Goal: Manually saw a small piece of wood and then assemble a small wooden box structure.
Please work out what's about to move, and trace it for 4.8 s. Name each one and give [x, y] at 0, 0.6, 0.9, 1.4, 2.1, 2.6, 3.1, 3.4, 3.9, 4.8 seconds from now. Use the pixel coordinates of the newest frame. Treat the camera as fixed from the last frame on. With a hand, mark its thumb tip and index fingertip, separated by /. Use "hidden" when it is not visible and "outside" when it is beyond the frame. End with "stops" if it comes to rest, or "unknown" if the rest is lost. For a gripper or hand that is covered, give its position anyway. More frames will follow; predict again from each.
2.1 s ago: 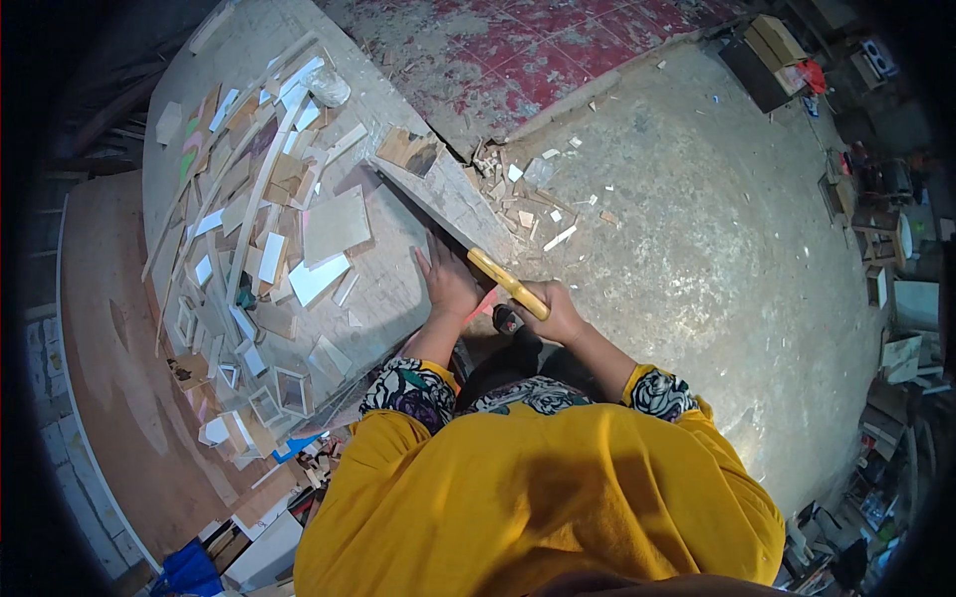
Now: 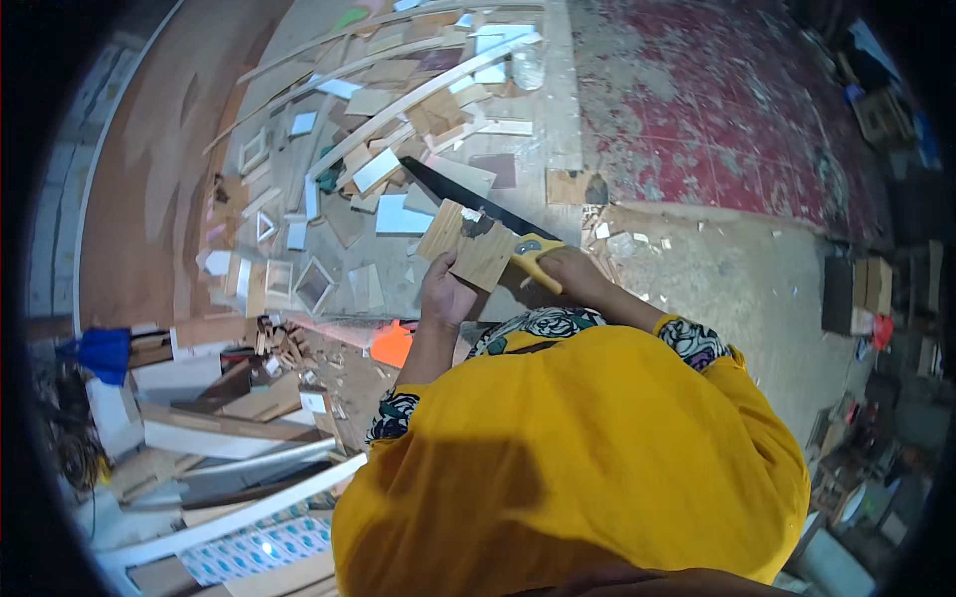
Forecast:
hand saw with yellow handle: [493, 213] [467, 207] stops
squarish plywood piece with dark patch: [469, 243] [483, 261] [425, 261] [370, 263] [326, 297] [279, 288] [282, 287] [293, 293] [290, 283] [287, 280]
rectangular plywood piece with dark-stained end: [577, 187] [577, 187] [562, 184] [517, 199] stops
left hand: [448, 251]/[466, 233] [464, 256]/[468, 237] [407, 270]/[421, 243] [348, 269]/[375, 229] [330, 316]/[342, 308] [288, 309]/[293, 307] [269, 304]/[276, 299] [274, 298]/[278, 297] [275, 295]/[279, 295] [292, 295]/[294, 296]
right hand: [539, 292]/[542, 274] [491, 198]/[487, 202] [568, 203]/[579, 167] [511, 180]/[514, 141] [362, 279]/[361, 272] [408, 249]/[407, 247] [461, 239]/[458, 239] [432, 247]/[431, 247] [467, 254]/[466, 254] [480, 254]/[478, 252]

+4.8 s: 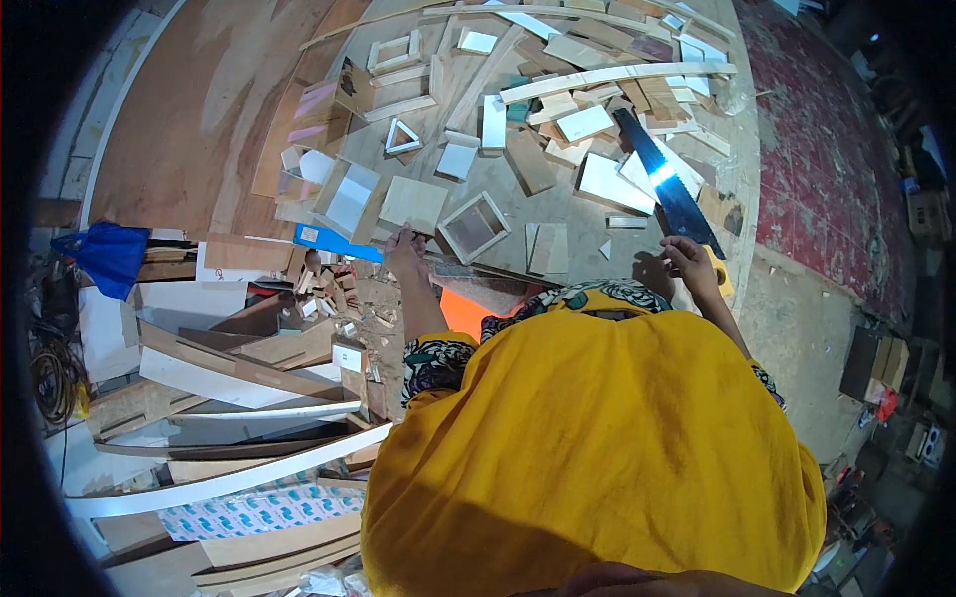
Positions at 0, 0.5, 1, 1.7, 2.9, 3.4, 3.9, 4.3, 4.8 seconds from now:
hand saw with yellow handle: [675, 199] [675, 199] [675, 212] [719, 147] [690, 125] stops
rectangular plywood piece with dark-stained end: [720, 210] [720, 210] [720, 210] [720, 210] [699, 207] [687, 217] [542, 229] [453, 244] [455, 235]
left hand: [406, 226]/[405, 228] [460, 242]/[466, 242] [626, 273]/[619, 273] [609, 283]/[603, 282] [612, 280]/[607, 277] [639, 255]/[635, 256] [546, 249]/[544, 241] [460, 267]/[450, 257] [457, 250]/[437, 246]
right hand: [668, 248]/[662, 245] [704, 271]/[708, 262] [693, 290]/[688, 267] [747, 221]/[742, 201] [709, 240]/[721, 197] [702, 234]/[692, 232] [680, 255]/[673, 259] [686, 256]/[682, 262] [687, 256]/[683, 262]

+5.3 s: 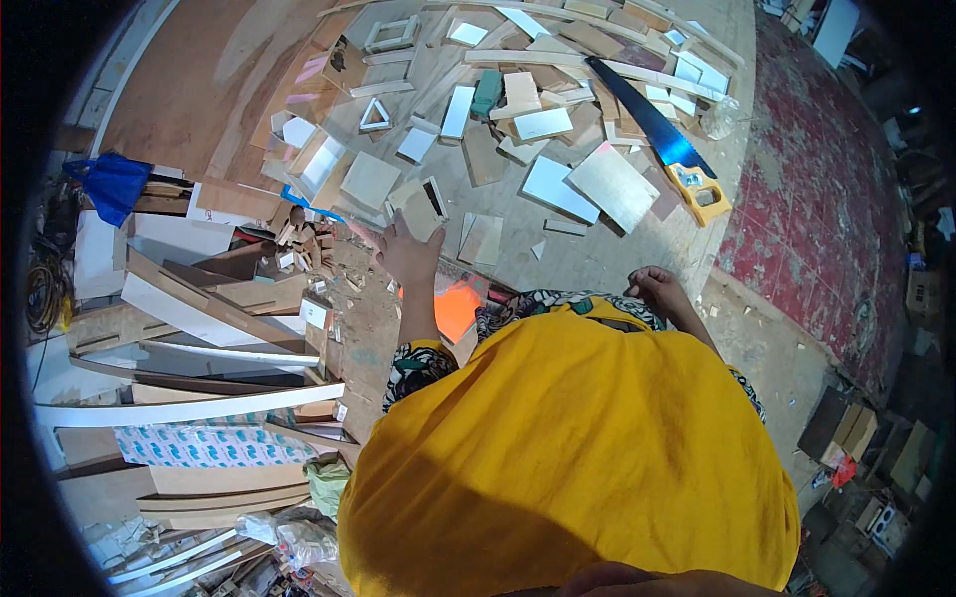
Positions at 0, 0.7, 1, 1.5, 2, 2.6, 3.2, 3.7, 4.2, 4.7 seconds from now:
left hand: [440, 232]/[395, 211] [430, 219]/[385, 196] [433, 218]/[387, 191] [429, 252]/[432, 250] [400, 244]/[403, 246] [387, 231]/[383, 231] stops

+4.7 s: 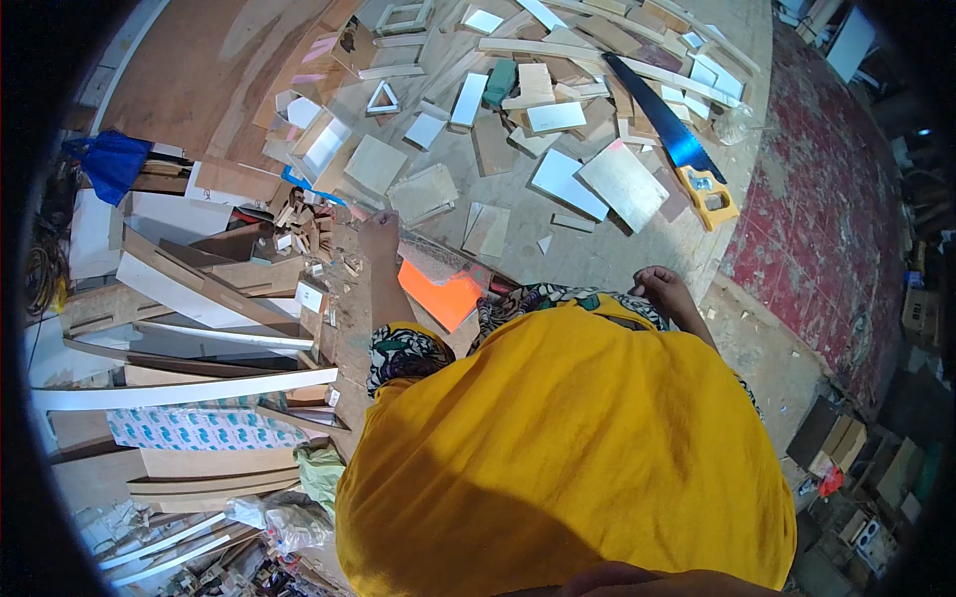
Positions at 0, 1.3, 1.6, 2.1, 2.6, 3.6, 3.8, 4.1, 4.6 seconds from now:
left hand: [393, 213]/[389, 211] [395, 212]/[390, 211] [401, 209]/[392, 211] [403, 209]/[389, 205] [437, 204]/[413, 187] [413, 209]/[396, 198] [410, 210]/[389, 198] [440, 200]/[420, 176] [451, 203]/[433, 162]

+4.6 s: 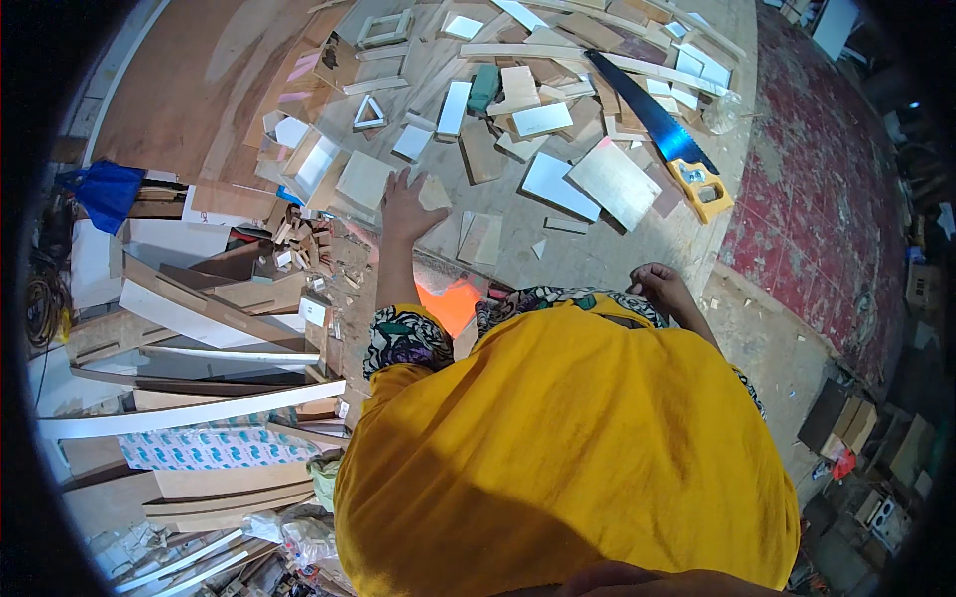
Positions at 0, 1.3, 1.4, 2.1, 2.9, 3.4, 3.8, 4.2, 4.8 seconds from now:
left hand: [444, 213]/[423, 173] [437, 213]/[424, 172] [438, 212]/[424, 172] [439, 216]/[424, 177] [389, 219]/[377, 207] [382, 223]/[378, 210] [388, 227]/[382, 215] [398, 217]/[388, 200] [449, 213]/[427, 175]

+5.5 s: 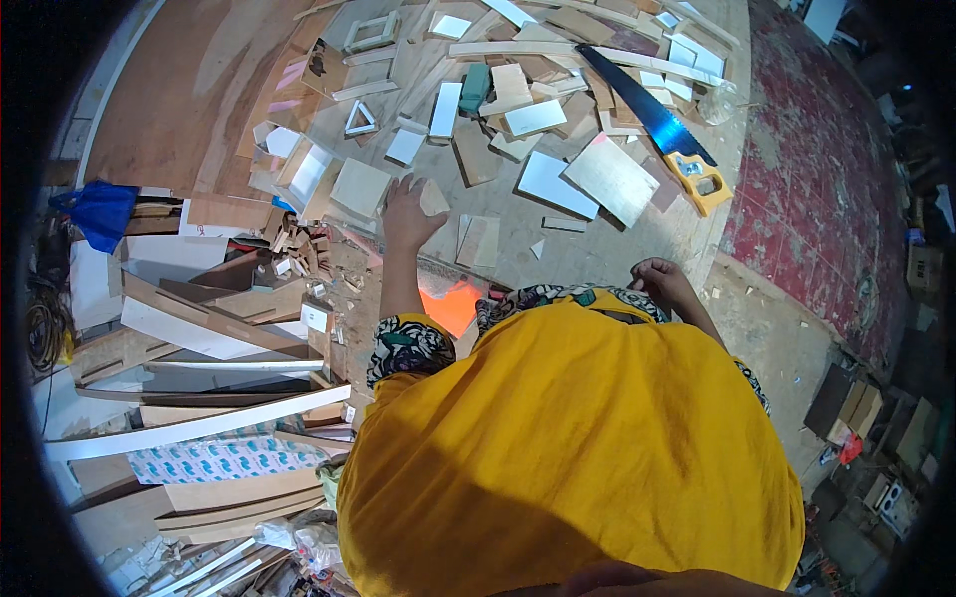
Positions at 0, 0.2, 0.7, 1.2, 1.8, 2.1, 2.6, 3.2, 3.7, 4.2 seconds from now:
hand saw with yellow handle: [662, 127] [662, 127] [662, 127] [662, 127] [656, 130] [649, 132] [734, 331] [688, 383] [691, 388] [678, 391]
rectangular plywood piece with dark-stained end: [417, 204] [416, 204] [413, 198] [458, 208] [513, 246] [563, 250] [646, 287] [657, 309] [659, 311] [663, 305]
left hand: [442, 217]/[422, 180] [442, 217]/[422, 180] [436, 213]/[416, 175] [403, 193]/[457, 158] [452, 219]/[518, 189] [583, 267]/[570, 224] [649, 313]/[664, 275] [660, 321]/[680, 294] stops
right hand: [640, 266]/[636, 273] [640, 266]/[635, 273] [639, 266]/[634, 272] [644, 258]/[639, 265] [699, 206]/[699, 190] [686, 203]/[685, 193] [709, 400]/[717, 393] [652, 446]/[664, 441] [663, 445]/[666, 448] [641, 445]/[642, 449]

